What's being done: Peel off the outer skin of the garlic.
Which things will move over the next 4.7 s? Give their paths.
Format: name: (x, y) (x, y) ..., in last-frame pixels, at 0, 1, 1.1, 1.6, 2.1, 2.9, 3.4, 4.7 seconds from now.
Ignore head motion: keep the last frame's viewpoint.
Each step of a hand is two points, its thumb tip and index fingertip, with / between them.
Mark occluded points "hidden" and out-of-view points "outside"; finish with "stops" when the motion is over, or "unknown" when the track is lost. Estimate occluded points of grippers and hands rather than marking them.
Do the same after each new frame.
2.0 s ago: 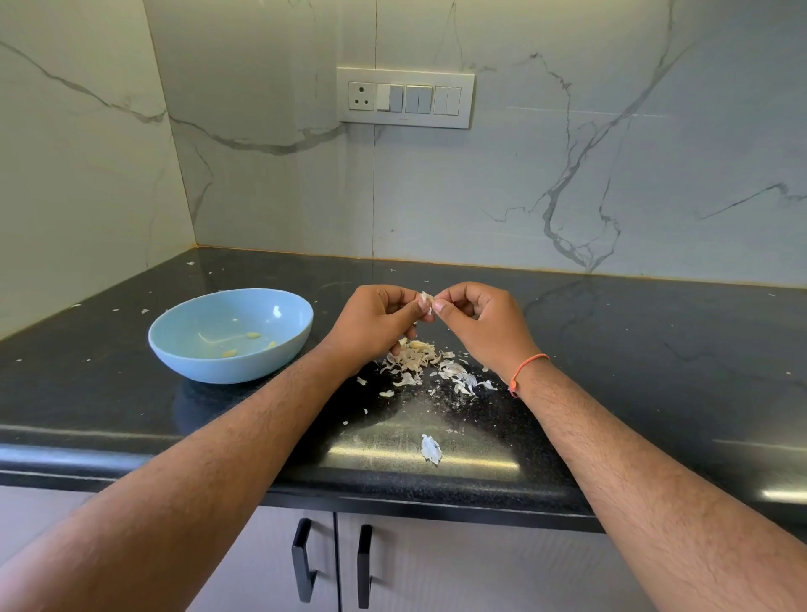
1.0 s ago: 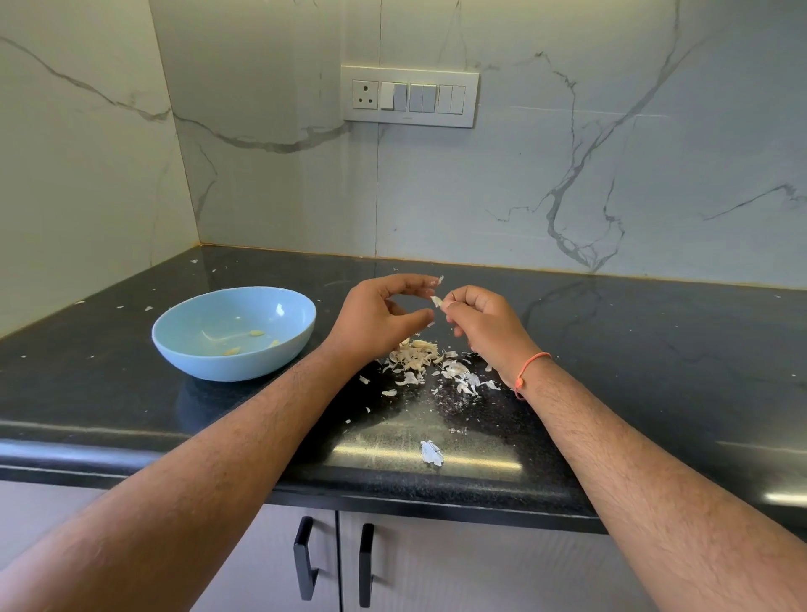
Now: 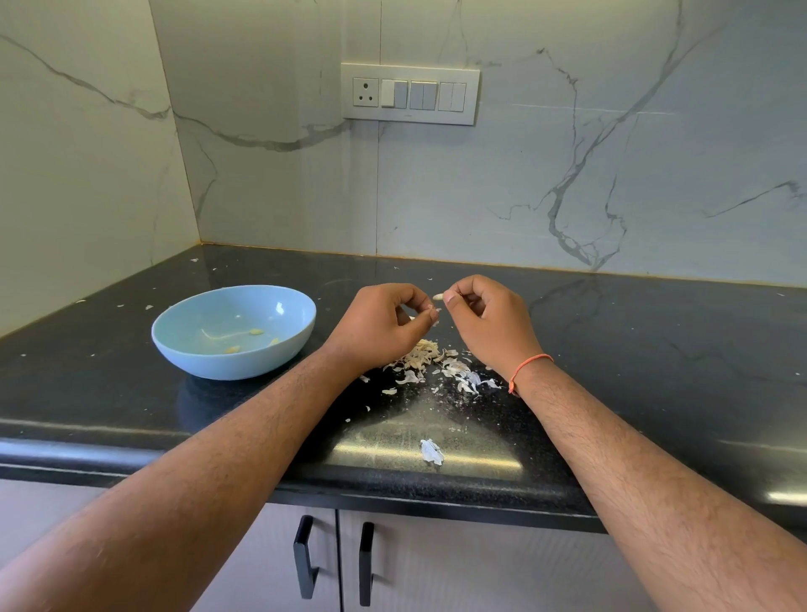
left hand: (433, 312)/(429, 316) (438, 307)/(433, 301) (435, 305)/(431, 299) (428, 310)/(423, 311) (425, 309)/(422, 316) (422, 302)/(428, 312) (414, 301)/(420, 297) (422, 279)/(425, 301)
right hand: (451, 294)/(448, 302) (445, 302)/(442, 308) (444, 300)/(440, 306) (437, 309)/(435, 313) (435, 307)/(437, 314) (436, 305)/(432, 297) (449, 297)/(453, 295) (445, 299)/(440, 301)

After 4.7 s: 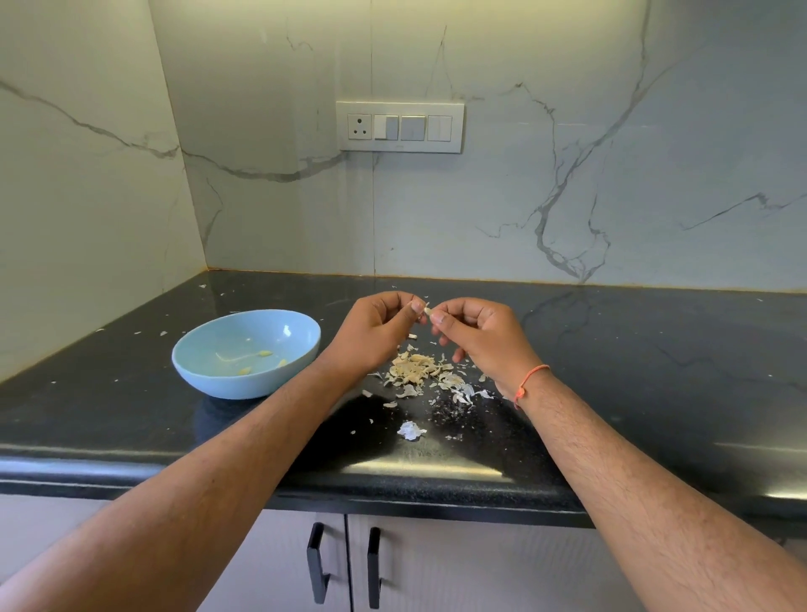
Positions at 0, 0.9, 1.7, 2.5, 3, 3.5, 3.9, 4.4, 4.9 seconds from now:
small garlic clove: hidden hidden hidden (419, 345) (423, 352) (436, 346) (446, 352) (440, 362) (434, 362)
left hand: (416, 300)/(420, 320) (297, 325)/(298, 325) (415, 364)/(414, 362) (420, 357)/(422, 347) (421, 359)/(426, 355) (426, 366)/(421, 359) (395, 358)/(422, 359) (396, 356)/(418, 363) (412, 362)/(423, 353)
right hand: (438, 317)/(434, 319) (351, 329)/(341, 328) (442, 351)/(435, 342) (431, 352)/(425, 343) (429, 351)/(430, 354) (441, 347)/(442, 341) (452, 349)/(446, 346) (448, 364)/(440, 360) (442, 357)/(432, 361)

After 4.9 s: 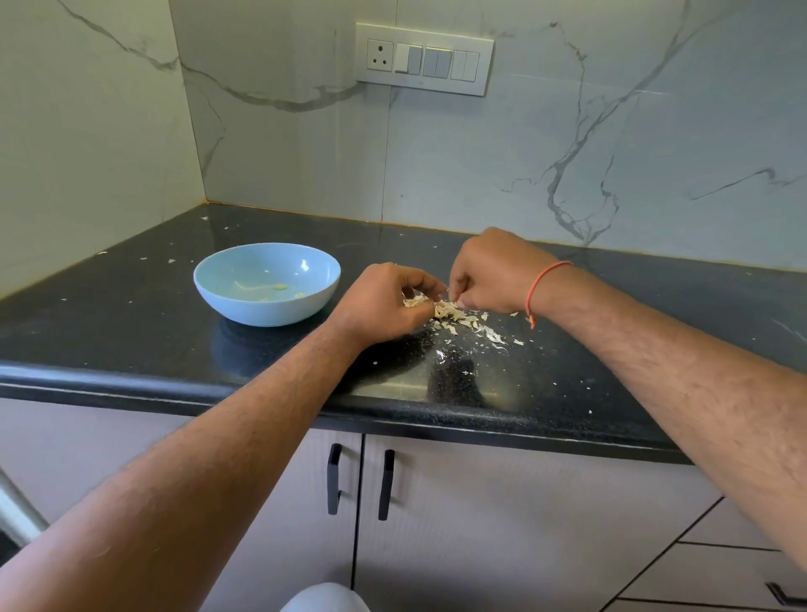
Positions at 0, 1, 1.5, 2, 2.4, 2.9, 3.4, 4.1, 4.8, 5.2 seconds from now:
small garlic clove: (454, 304) (445, 288) (442, 293) (445, 293) (443, 295) (442, 293) (443, 293) (441, 295) (442, 287) (442, 287)
left hand: (433, 303)/(442, 295) (436, 290)/(438, 294) (434, 292)/(436, 300) (441, 296)/(441, 300) (434, 295)/(438, 303) (437, 294)/(437, 301) (434, 294)/(434, 303) (430, 299)/(431, 305) (435, 285)/(437, 292) (432, 284)/(434, 292)
right hand: (463, 299)/(452, 303) (445, 290)/(448, 289) (448, 290)/(449, 292) (449, 292)/(451, 293) (448, 293)/(447, 294) (449, 291)/(450, 293) (449, 292)/(449, 295) (446, 295)/(449, 299) (452, 289)/(450, 288) (446, 292)/(449, 292)

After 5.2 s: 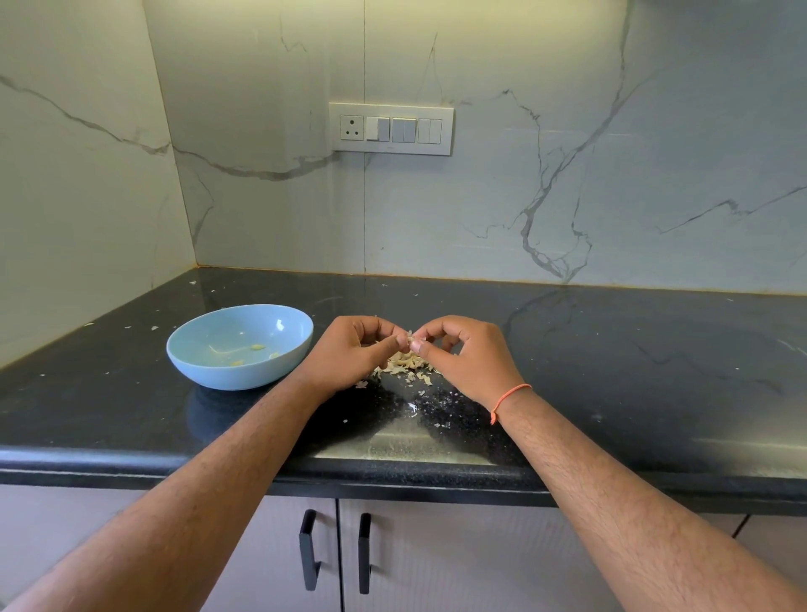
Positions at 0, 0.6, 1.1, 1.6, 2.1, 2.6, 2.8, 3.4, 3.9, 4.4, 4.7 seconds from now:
left hand: (401, 336)/(404, 344) (401, 338)/(407, 350) (400, 339)/(403, 353) (402, 350)/(404, 344) (416, 349)/(420, 343) (409, 349)/(413, 348) (410, 349)/(410, 348) (406, 346)/(405, 351) (412, 335)/(407, 332) (402, 332)/(401, 337) (402, 330)/(403, 342)
right hand: (415, 343)/(418, 343) (415, 351)/(418, 353) (413, 350)/(412, 350) (421, 342)/(421, 346) (419, 348)/(426, 356) (422, 340)/(424, 345) (422, 342)/(424, 349) (417, 344)/(415, 340) (421, 339)/(420, 321) (413, 345)/(413, 343) (415, 347)/(414, 344)

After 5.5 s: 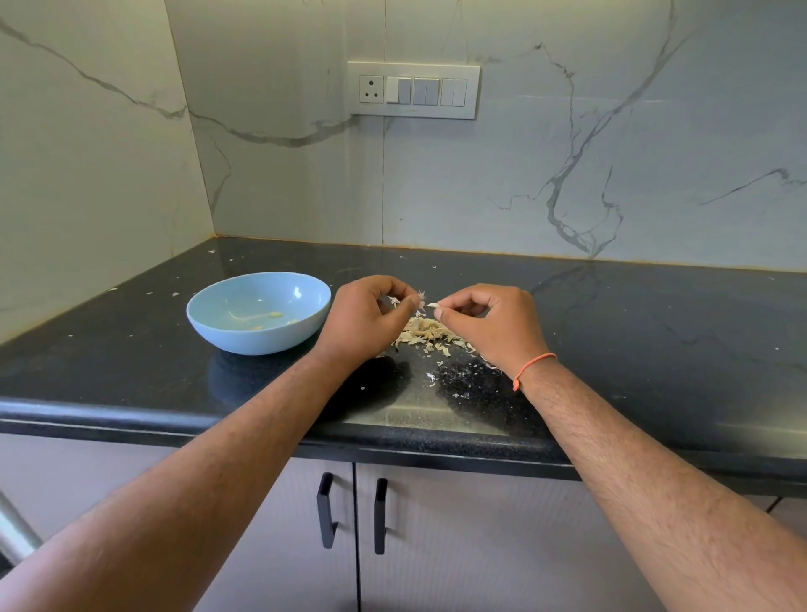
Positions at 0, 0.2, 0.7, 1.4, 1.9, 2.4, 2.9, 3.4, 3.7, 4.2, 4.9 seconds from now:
small garlic clove: (434, 305) (436, 304) (432, 304) (428, 302) (434, 302) (397, 284) hidden hidden hidden hidden hidden
left hand: (415, 298)/(414, 304) (404, 314)/(421, 309) (427, 305)/(429, 300) (425, 305)/(421, 300) (431, 306)/(428, 304) (385, 287)/(383, 283) (259, 282)/(272, 284) (402, 336)/(407, 307) (413, 329)/(416, 327) (430, 316)/(435, 309) (423, 303)/(426, 303)
right hand: (438, 311)/(441, 310) (440, 310)/(444, 308) (437, 308)/(436, 307) (452, 294)/(457, 318) (442, 308)/(440, 307) (403, 288)/(407, 290) (305, 281)/(304, 286) (428, 341)/(425, 327) (437, 332)/(429, 325) (449, 302)/(445, 306) (438, 315)/(437, 316)

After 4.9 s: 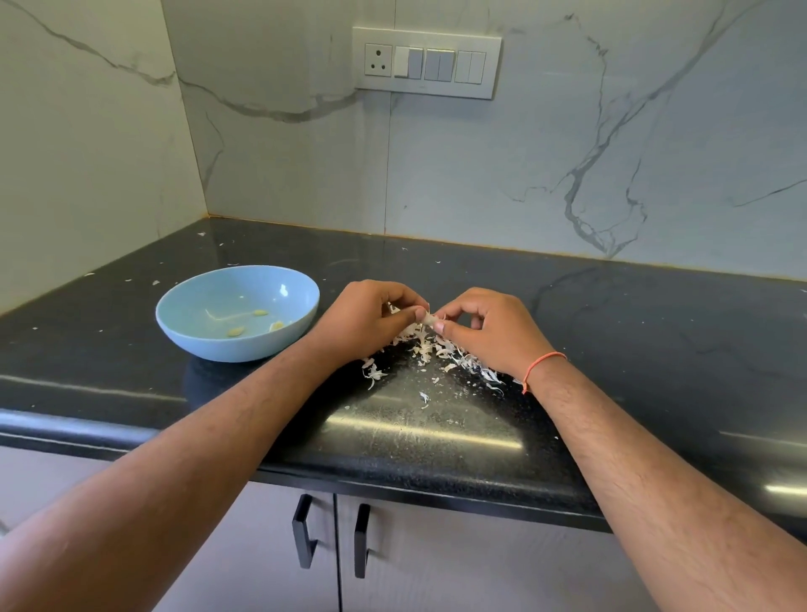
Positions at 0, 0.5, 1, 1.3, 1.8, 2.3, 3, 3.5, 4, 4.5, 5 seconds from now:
small garlic clove: (430, 319) (428, 303) (429, 303) (432, 298) (438, 301) (449, 307) (439, 303) (435, 300) (432, 298) stops
left hand: (421, 310)/(424, 309) (415, 307)/(417, 290) (423, 306)/(426, 293) (423, 304)/(427, 298) (424, 304)/(425, 307) (427, 310)/(435, 289) (430, 307)/(428, 294) (426, 308)/(428, 292) (425, 301)/(431, 295) (420, 296)/(426, 295) (419, 298)/(423, 305)
right hand: (436, 324)/(436, 325) (448, 325)/(438, 309) (434, 314)/(430, 300) (438, 303)/(437, 300) (447, 301)/(447, 306) (457, 309)/(458, 314) (444, 299)/(446, 306) (484, 316)/(488, 334) (433, 296)/(432, 304) (428, 302)/(430, 300) (433, 296)/(429, 304)

